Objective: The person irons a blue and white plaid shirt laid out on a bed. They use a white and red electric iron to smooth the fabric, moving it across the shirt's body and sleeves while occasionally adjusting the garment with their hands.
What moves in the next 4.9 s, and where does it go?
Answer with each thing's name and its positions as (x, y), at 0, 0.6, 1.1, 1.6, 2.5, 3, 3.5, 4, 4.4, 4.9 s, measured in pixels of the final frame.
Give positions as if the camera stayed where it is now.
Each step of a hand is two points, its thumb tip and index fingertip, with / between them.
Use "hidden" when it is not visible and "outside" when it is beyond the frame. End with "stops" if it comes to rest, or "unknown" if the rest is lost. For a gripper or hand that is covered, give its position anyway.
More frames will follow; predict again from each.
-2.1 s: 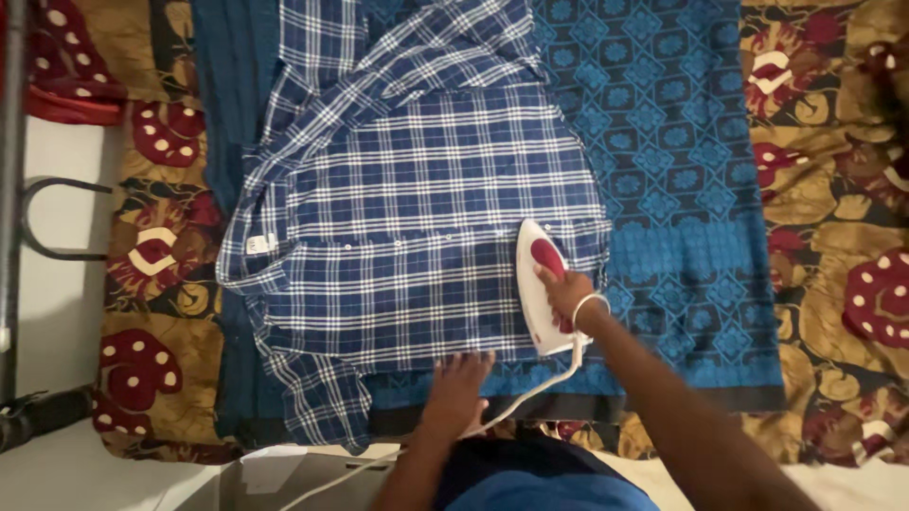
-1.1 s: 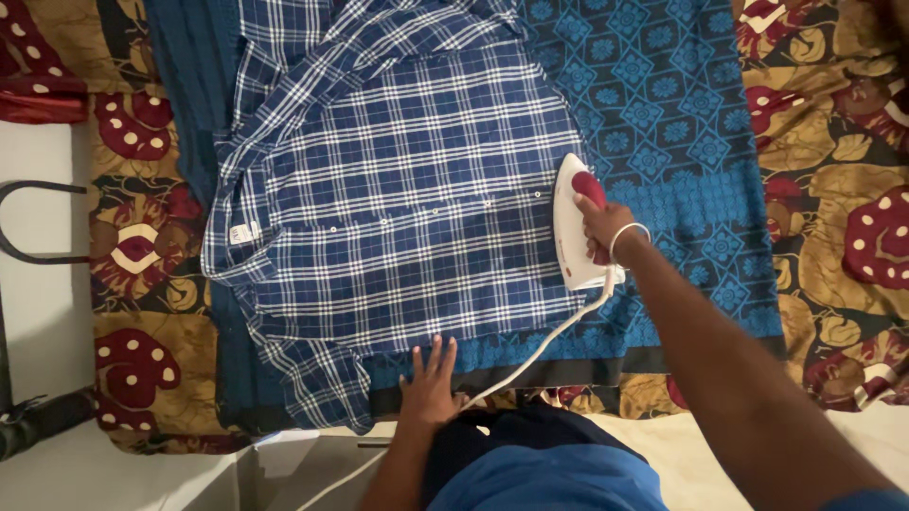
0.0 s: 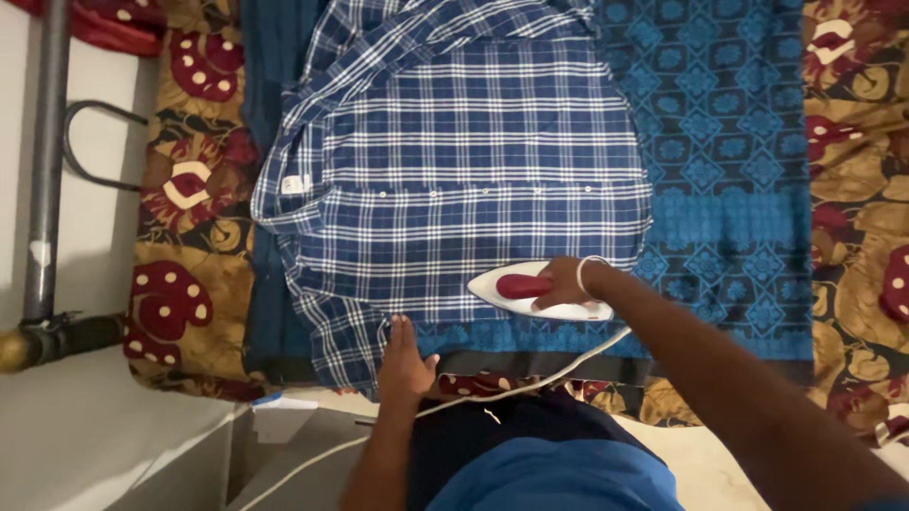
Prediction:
white and red electric iron: (537, 290) (478, 304) (426, 304) (351, 256) (346, 297) (418, 248) (461, 299) (572, 251) (588, 267) (575, 285)
left hand: (436, 357)/(402, 316) (347, 343)/(308, 340) (340, 353)/(329, 364) (345, 360)/(336, 369) (322, 335)/(325, 343) (323, 333)/(324, 342) (320, 334)/(302, 327) (466, 363)/(449, 327) stops
right hand: (536, 310)/(545, 295) (480, 329)/(492, 313) (422, 322)/(439, 307) (341, 263)/(364, 251) (331, 306)/(358, 305) (406, 251)/(423, 247) (466, 318)/(463, 300) (561, 247)/(578, 244) (583, 276)/(590, 264) (594, 304)/(581, 274)

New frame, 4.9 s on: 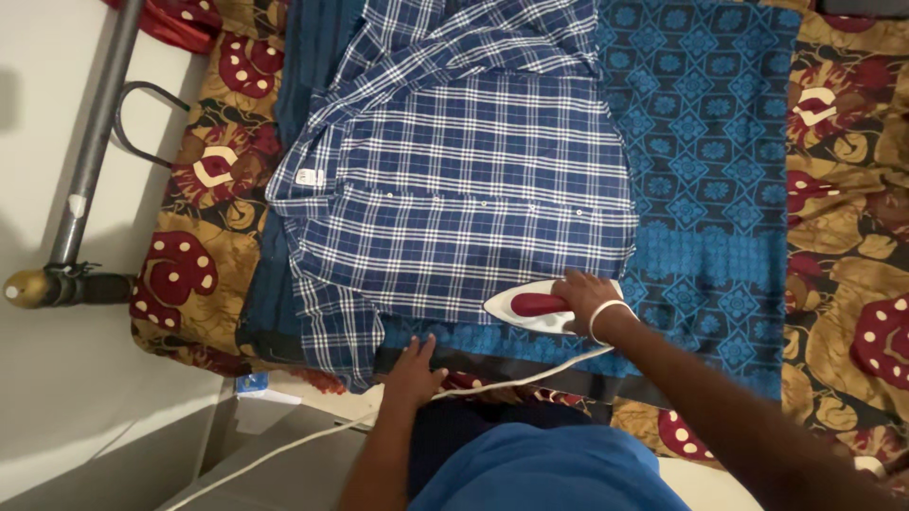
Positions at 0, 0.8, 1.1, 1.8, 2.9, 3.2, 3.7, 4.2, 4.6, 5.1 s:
white and red electric iron: (551, 307) (551, 301) (548, 294) (502, 297) (325, 269) (316, 264) (359, 247) (338, 233) (356, 273) (420, 271)
left hand: (446, 373)/(431, 334) (440, 376)/(421, 344) (441, 377)/(421, 343) (403, 358)/(393, 337) (324, 343)/(319, 349) (323, 336)/(298, 331) (324, 338)/(303, 338) (319, 341)/(312, 351) (313, 336)/(303, 337) (317, 346)/(306, 337)
right hand: (567, 327)/(558, 298) (559, 314)/(571, 288) (548, 305)/(571, 290) (495, 300)/(515, 291) (321, 273)/(342, 260) (311, 269)/(332, 255) (347, 243)/(373, 244) (323, 228)/(345, 235) (351, 281)/(366, 277) (412, 272)/(431, 270)

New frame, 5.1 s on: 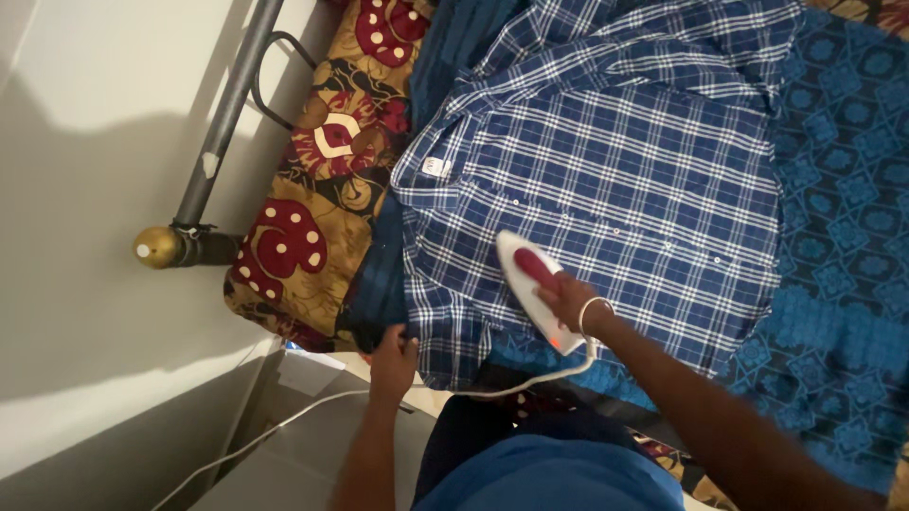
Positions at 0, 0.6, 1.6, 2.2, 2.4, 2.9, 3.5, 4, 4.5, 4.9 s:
white and red electric iron: (540, 290) (543, 237) (605, 279) (595, 274) (606, 320) (639, 290) (636, 288) (681, 319) (676, 307) (663, 359)
left hand: (415, 340)/(403, 328) (416, 343)/(404, 324) (449, 373)/(423, 338) (498, 367)/(481, 332) (515, 371)/(502, 335) (525, 375)/(513, 341) (537, 377)/(526, 339) (534, 374)/(523, 337) (526, 377)/(516, 343) (525, 375)/(516, 341)
right hand: (534, 290)/(550, 290) (532, 223)/(540, 236) (613, 263)/(603, 276) (599, 255)/(589, 274) (611, 310)/(604, 320) (651, 280)/(639, 287) (641, 271)/(634, 277) (697, 311)/(683, 315) (695, 296)/(679, 306) (678, 354)/(672, 352)

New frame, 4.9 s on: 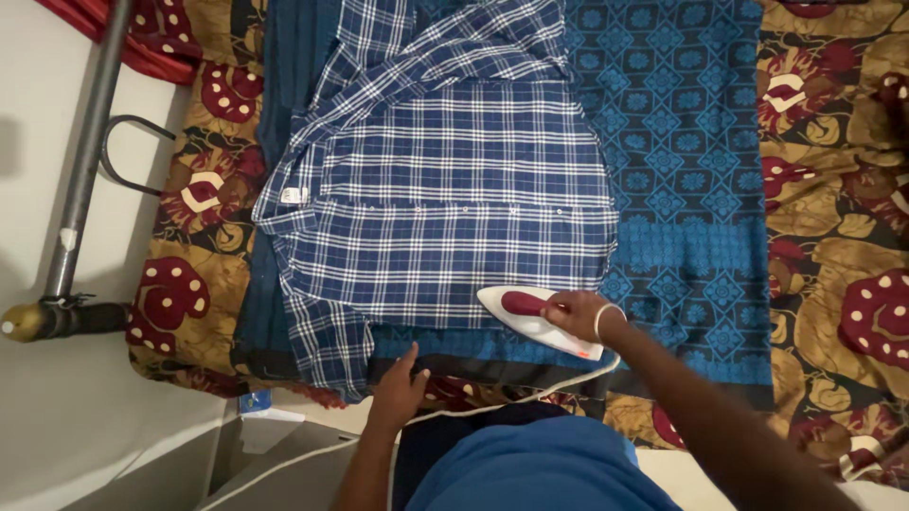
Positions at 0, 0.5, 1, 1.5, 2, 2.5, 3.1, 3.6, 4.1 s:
white and red electric iron: (540, 318) (603, 256) (604, 259) (578, 309) (461, 307) (350, 293) (342, 259) (347, 263) (358, 268)
left hand: (426, 372)/(414, 343) (425, 374)/(411, 346) (423, 375)/(410, 346) (407, 368)/(393, 340) (349, 359)/(331, 335) (340, 355)/(331, 357) (347, 372)/(341, 375) (353, 373)/(342, 377) (344, 365)/(336, 369)
right hand: (546, 309)/(549, 309) (613, 238)/(618, 255) (612, 240)/(615, 256) (588, 322)/(595, 309) (469, 319)/(477, 306) (359, 304)/(371, 288) (349, 268)/(368, 249) (358, 277)/(368, 250) (371, 288)/(366, 256)

